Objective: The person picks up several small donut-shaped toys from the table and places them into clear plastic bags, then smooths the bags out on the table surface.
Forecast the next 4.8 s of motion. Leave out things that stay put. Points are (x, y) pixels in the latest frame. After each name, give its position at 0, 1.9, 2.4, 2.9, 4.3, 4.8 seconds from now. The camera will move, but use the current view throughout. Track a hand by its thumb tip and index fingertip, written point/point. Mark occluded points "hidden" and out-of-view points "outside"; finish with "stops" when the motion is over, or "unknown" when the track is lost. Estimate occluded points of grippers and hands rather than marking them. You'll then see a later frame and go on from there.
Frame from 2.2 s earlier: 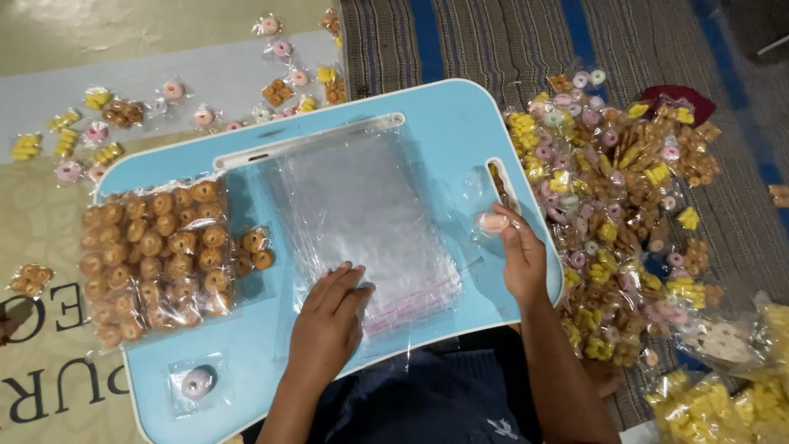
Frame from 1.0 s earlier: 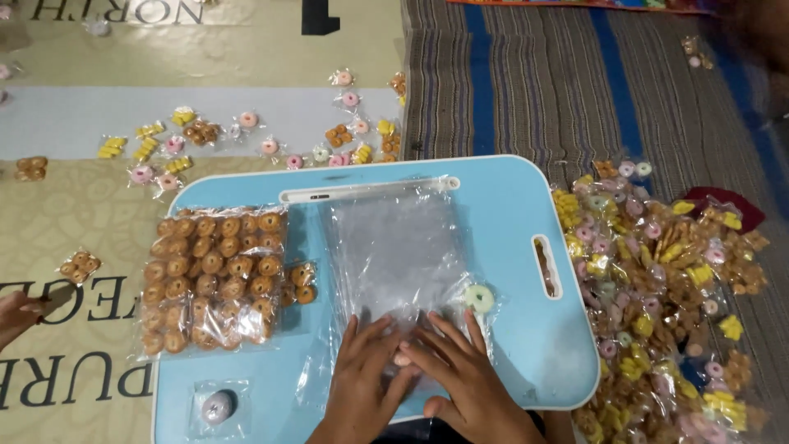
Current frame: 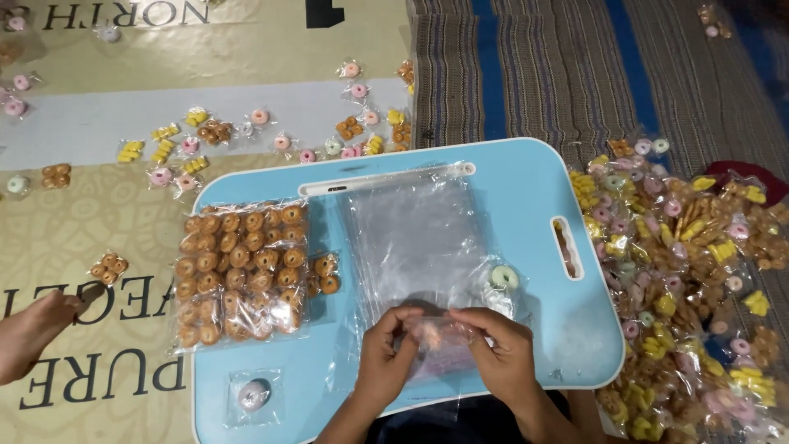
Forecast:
wrapped peach donut toy: (430, 334) (403, 305) (422, 324) (419, 331) hidden hidden
left hand: (418, 335)/(423, 315) (400, 310)/(395, 292) (421, 322)/(416, 305) (393, 296)/(403, 303) unknown

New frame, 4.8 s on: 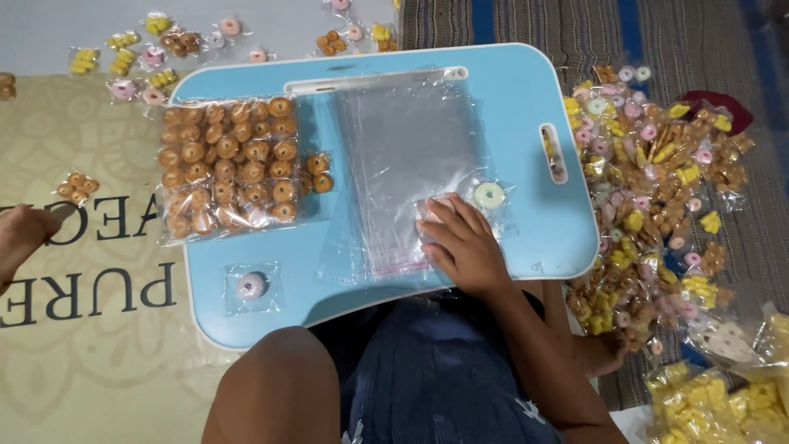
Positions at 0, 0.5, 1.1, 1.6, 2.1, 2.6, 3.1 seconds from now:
left hand: (48, 236)/(48, 248) (51, 239)/(56, 240) (49, 224)/(60, 227) (46, 217)/(59, 232) (65, 219)/(80, 220) (43, 210)/(67, 194) (38, 193)/(71, 213)

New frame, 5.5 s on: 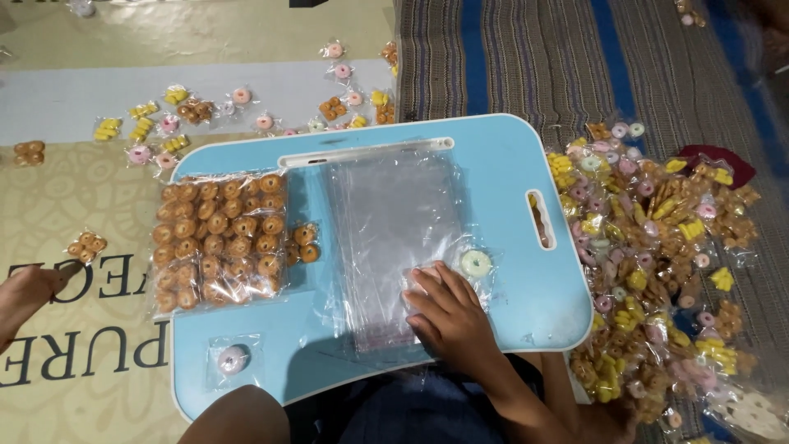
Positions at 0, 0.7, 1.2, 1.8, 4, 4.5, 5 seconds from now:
left hand: outside/(32, 331) (429, 256)/(432, 263) (456, 288)/(465, 286) unknown
right hand: (407, 318)/(408, 295) (415, 313)/(412, 291) (411, 313)/(405, 286) (408, 317)/(403, 294) (409, 321)/(403, 298) (411, 321)/(405, 297) (429, 330)/(421, 320)

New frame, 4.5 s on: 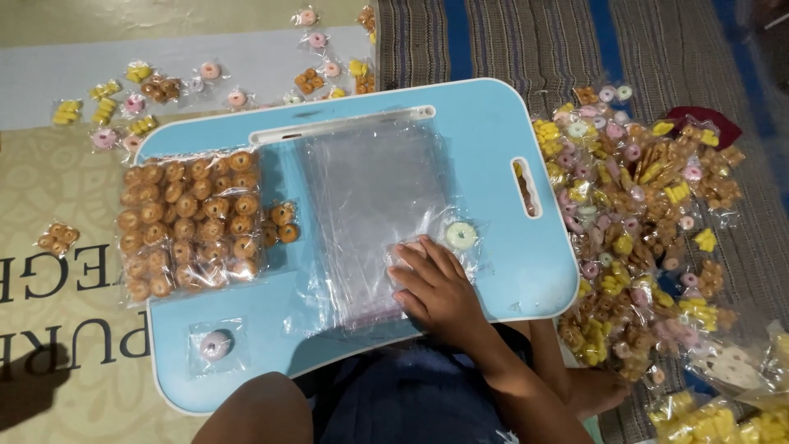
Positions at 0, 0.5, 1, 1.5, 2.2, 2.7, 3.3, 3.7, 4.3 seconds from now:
wrapped peach donut toy: hidden (415, 270) (448, 288) (468, 287) (399, 302) hidden hidden hidden (391, 311)
clear plastic bag: (378, 222) (378, 222) (378, 222) (378, 222) (381, 230) stops
right hand: (393, 294)/(387, 270) (412, 301)/(404, 292) (462, 280)/(447, 268) (476, 279)/(469, 264) (401, 313)/(391, 303) (403, 316)/(392, 306) (402, 318)/(389, 305) (393, 324)/(392, 310) (401, 320)/(396, 314)

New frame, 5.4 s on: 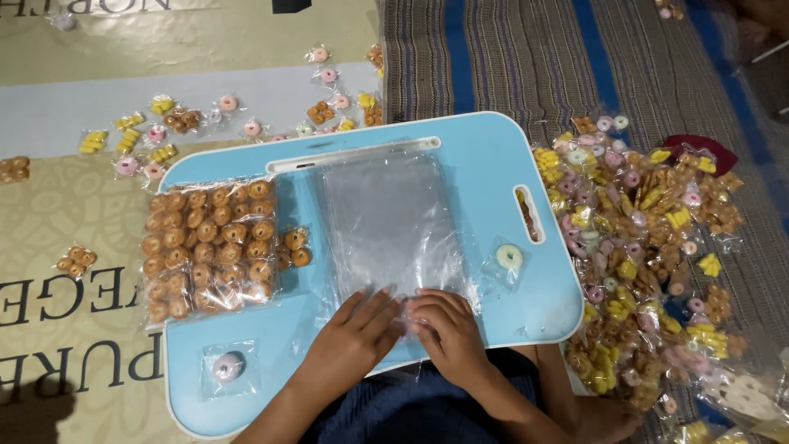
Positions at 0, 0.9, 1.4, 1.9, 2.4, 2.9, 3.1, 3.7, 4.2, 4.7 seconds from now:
wrapped peach donut toy: (409, 321) (410, 323) (486, 317) (398, 292) (396, 269) (391, 209) (396, 189) (389, 188) stops
wrapped green donut toy: (508, 257) (508, 257) (508, 257) (508, 257) (508, 257) (508, 257) (508, 257) (508, 257) (537, 270) hidden
clear plastic bag: (392, 247) (393, 247) (389, 236) (387, 236) (388, 237) (398, 240) (400, 238) (394, 238) (391, 235) (415, 266)
left hand: (390, 335)/(392, 325) (382, 343)/(398, 321) (392, 329)/(402, 299) (390, 307)/(407, 273) (394, 313)/(415, 273) (404, 336)/(433, 288) (415, 350)/(443, 305) (401, 340)/(429, 295) (398, 340)/(436, 301) (452, 353)/(465, 318)
right hand: (412, 326)/(411, 317) (415, 325)/(407, 315) (507, 327)/(526, 296) (406, 339)/(410, 308) (412, 318)/(410, 289) (393, 266)/(397, 226) (383, 242)/(396, 198) (475, 343)/(458, 329) (538, 292)/(533, 267) (435, 302)/(429, 266)

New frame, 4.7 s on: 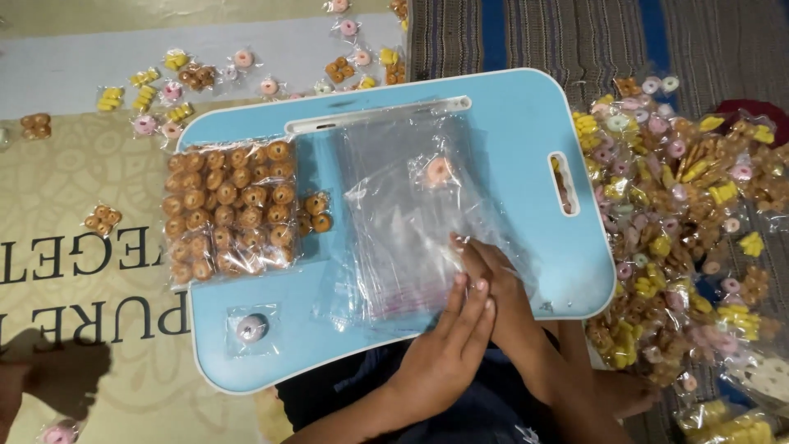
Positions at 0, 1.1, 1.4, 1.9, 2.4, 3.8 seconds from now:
wrapped green donut toy: hidden (418, 212) (423, 235) (419, 190) (424, 176) (418, 176)
left hand: (474, 331)/(491, 297) (417, 219)/(392, 167) (421, 219)/(399, 173) (425, 224)/(403, 175) (427, 225)/(409, 177) (417, 233)/(415, 201)
right hand: (458, 278)/(453, 241) (430, 224)/(425, 215) (440, 247)/(428, 241) (432, 237)/(425, 208) (427, 235)/(429, 194) (599, 283)/(618, 267)

